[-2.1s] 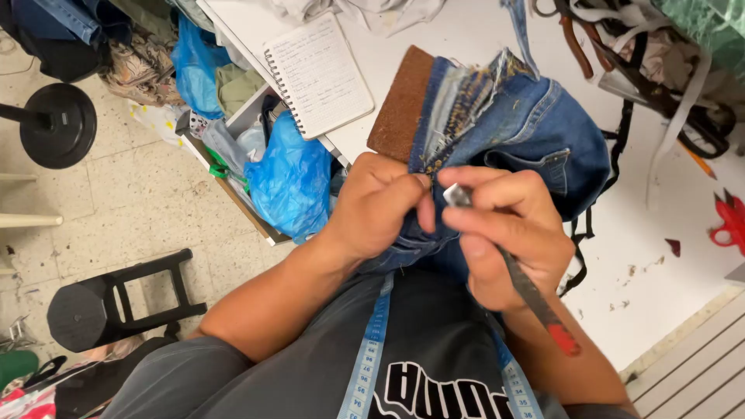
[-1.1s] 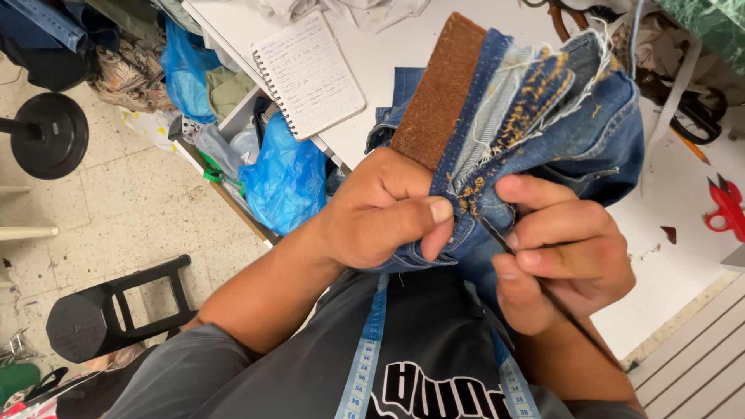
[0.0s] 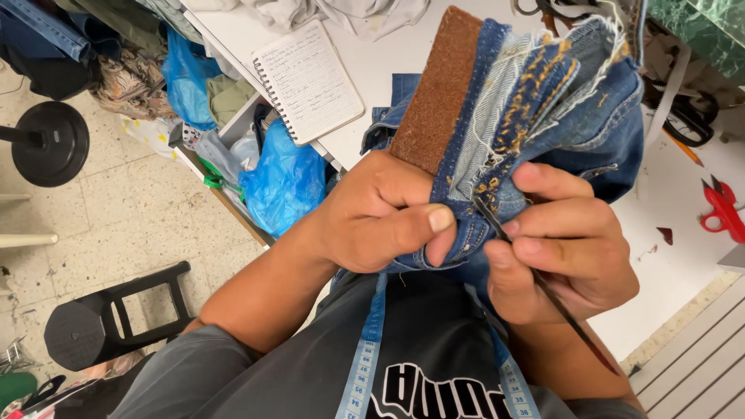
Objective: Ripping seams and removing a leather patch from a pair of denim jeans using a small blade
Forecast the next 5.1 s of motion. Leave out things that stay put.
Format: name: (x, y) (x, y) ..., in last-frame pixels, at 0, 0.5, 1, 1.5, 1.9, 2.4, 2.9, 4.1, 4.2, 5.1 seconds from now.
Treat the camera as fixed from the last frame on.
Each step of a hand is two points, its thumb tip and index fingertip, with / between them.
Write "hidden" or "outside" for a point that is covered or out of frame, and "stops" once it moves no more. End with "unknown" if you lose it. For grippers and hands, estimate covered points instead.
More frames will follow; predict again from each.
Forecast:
blue denim jeans with leather patch: (518, 140) (502, 154) (467, 164) (441, 150) (457, 132) (462, 123) (476, 122) (464, 123) (459, 128) (457, 161)
thin metal blade with red end: (545, 285) (536, 282) (465, 198) (489, 224) (493, 256) (486, 255) (498, 257) (494, 265) (523, 270) (479, 205)
left hand: (453, 216)/(434, 262) (430, 208)/(400, 248) (412, 198)/(402, 233) (386, 181)/(393, 225) (416, 178)/(422, 227) (421, 167)/(414, 224) (442, 183)/(431, 233) (395, 166)/(399, 218) (417, 168)/(415, 215) (407, 201)/(405, 230)
right hand: (498, 244)/(526, 247) (497, 246)/(512, 243) (412, 169)/(447, 166) (433, 190)/(445, 168) (454, 222)/(477, 218) (461, 223)/(475, 225) (470, 212)/(494, 220) (468, 229)/(478, 237) (511, 252)/(529, 239) (420, 186)/(439, 178)

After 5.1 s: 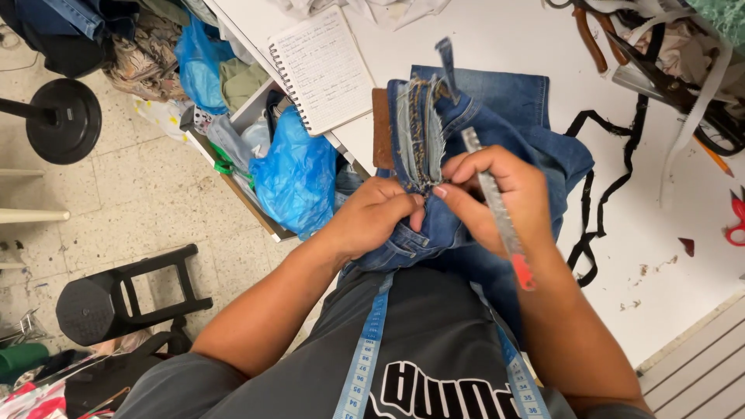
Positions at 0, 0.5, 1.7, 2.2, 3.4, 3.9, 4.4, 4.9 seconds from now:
blue denim jeans with leather patch: (477, 163) (486, 144) (493, 138) (497, 141) (490, 153) (479, 175) (526, 188) (462, 146)
thin metal blade with red end: (498, 209) (516, 275) (516, 284) (529, 273) (573, 276) (527, 198) (516, 329) (522, 202)
left hand: (423, 201)/(419, 231) (435, 189)/(444, 230) (464, 201)/(460, 248) (442, 207)/(445, 252) (427, 200)/(435, 242) (420, 227)/(411, 178) (533, 106)/(510, 154) (400, 198)/(405, 209)
right hand: (437, 186)/(458, 179) (478, 236)/(505, 231) (480, 232)/(502, 238) (500, 243)/(521, 237) (575, 273)/(587, 257) (482, 157)/(508, 175) (489, 274)/(515, 286) (496, 194)/(530, 181)

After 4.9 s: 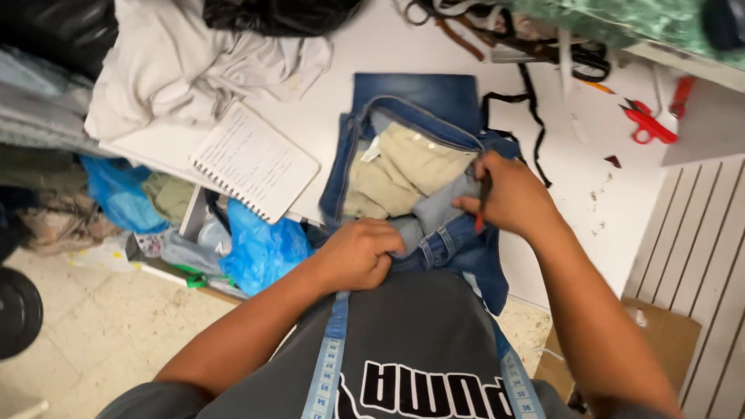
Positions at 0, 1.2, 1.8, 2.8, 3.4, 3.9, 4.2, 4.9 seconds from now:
blue denim jeans with leather patch: (413, 180) (425, 178) (500, 179) (542, 200) (532, 200) (556, 195) (557, 192) (547, 193)
thin metal blade with red end: (483, 200) (499, 225) (541, 159) (673, 303) (640, 303) (669, 304) (667, 296) (667, 306)
left hand: (387, 250)/(396, 257) (443, 201)/(455, 200) (547, 199)/(542, 218) (648, 261)/(635, 254) (630, 254)/(625, 254) (663, 250)/(652, 247) (663, 253)/(652, 248) (641, 267)/(633, 262)
right hand: (459, 204)/(480, 180) (464, 214)/(480, 212) (499, 172)/(500, 137) (655, 273)/(662, 276) (627, 273)/(634, 282) (654, 275)/(666, 281) (659, 265)/(666, 270) (648, 277)/(661, 278)

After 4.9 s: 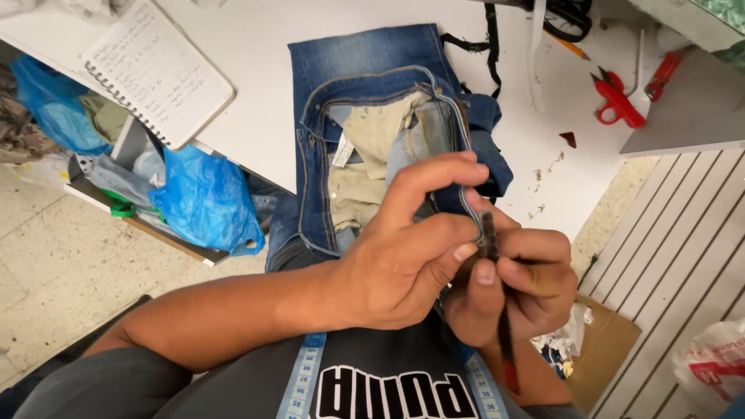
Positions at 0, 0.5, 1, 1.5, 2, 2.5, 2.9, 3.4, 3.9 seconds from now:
blue denim jeans with leather patch: (390, 142) (369, 154) (368, 179) (373, 178) (368, 183) (366, 195) (339, 165) stops
thin metal blade with red end: (501, 303) (469, 194) (473, 163) (441, 189) (421, 215) (405, 105) (453, 320) (456, 283) (441, 279)
left hand: (460, 248)/(475, 244) (372, 234)/(387, 225) (367, 214)/(364, 178) (377, 177)/(354, 147) (330, 159)/(338, 145) (315, 193)/(335, 212) (364, 182)/(398, 185) (379, 222)/(403, 215) (377, 218)/(413, 220)
right hand: (493, 265)/(503, 269) (402, 218)/(409, 199) (387, 165)/(424, 165) (377, 155)/(408, 163) (361, 176)/(385, 171) (385, 117)/(364, 77) (435, 276)/(427, 241) (434, 231)/(454, 238) (435, 235)/(442, 246)

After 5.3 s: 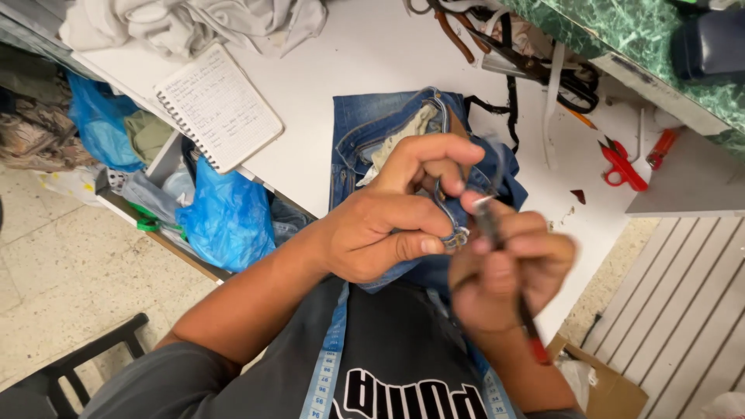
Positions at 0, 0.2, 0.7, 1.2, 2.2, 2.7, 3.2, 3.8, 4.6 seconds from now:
blue denim jeans with leather patch: (413, 175) (413, 194) (403, 199) (418, 197) (416, 197) (420, 196) (413, 195) (400, 186) (396, 202)
thin metal blade with red end: (512, 283) (501, 201) (484, 167) (463, 376) (392, 256) (408, 252) (415, 245) (389, 320) (445, 308)
left hand: (437, 248)/(446, 256) (406, 244)/(405, 236) (360, 315)/(384, 303) (418, 231)/(429, 217) (364, 209)/(338, 228) (385, 233)/(354, 242) (385, 249)/(376, 243) (364, 205)/(361, 222) (356, 236)/(330, 258)
right hand: (500, 256)/(516, 251) (440, 191)/(461, 167) (408, 185)/(442, 164) (426, 405)/(389, 369) (362, 233)/(381, 230) (373, 232)/(393, 222) (381, 215)/(397, 216) (360, 295)/(333, 265) (413, 273)/(428, 281)

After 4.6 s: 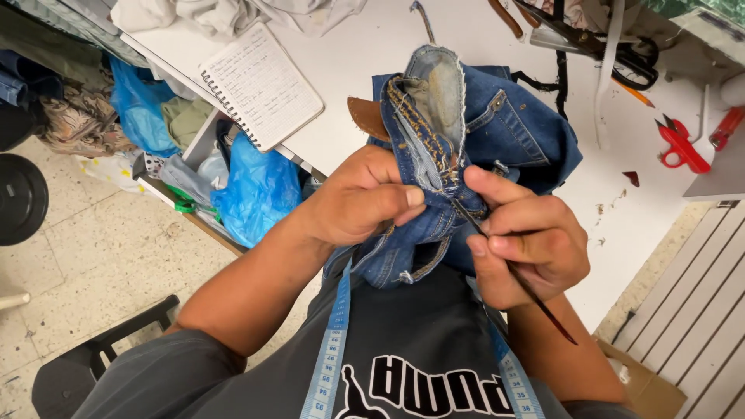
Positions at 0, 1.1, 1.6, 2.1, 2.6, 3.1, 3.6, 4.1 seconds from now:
blue denim jeans with leather patch: (466, 163) (459, 163) (455, 162) (438, 163) (449, 140) stops
thin metal blade with red end: (514, 274) (493, 207) (468, 186) (514, 201) (493, 248) (490, 239) (500, 252) (488, 245)
left hand: (425, 196)/(393, 221) (417, 185)/(402, 201) (394, 174)/(381, 197) (391, 155)/(392, 202) (413, 166)/(408, 209) (419, 179)/(413, 220) (420, 178)/(405, 221) (420, 190)/(417, 227)
right hand: (478, 239)/(496, 245) (427, 172)/(452, 177) (409, 160)/(438, 164) (455, 157)/(464, 143) (457, 207)/(459, 190) (449, 202)/(476, 205) (465, 218)/(487, 227) (452, 204)/(476, 209)

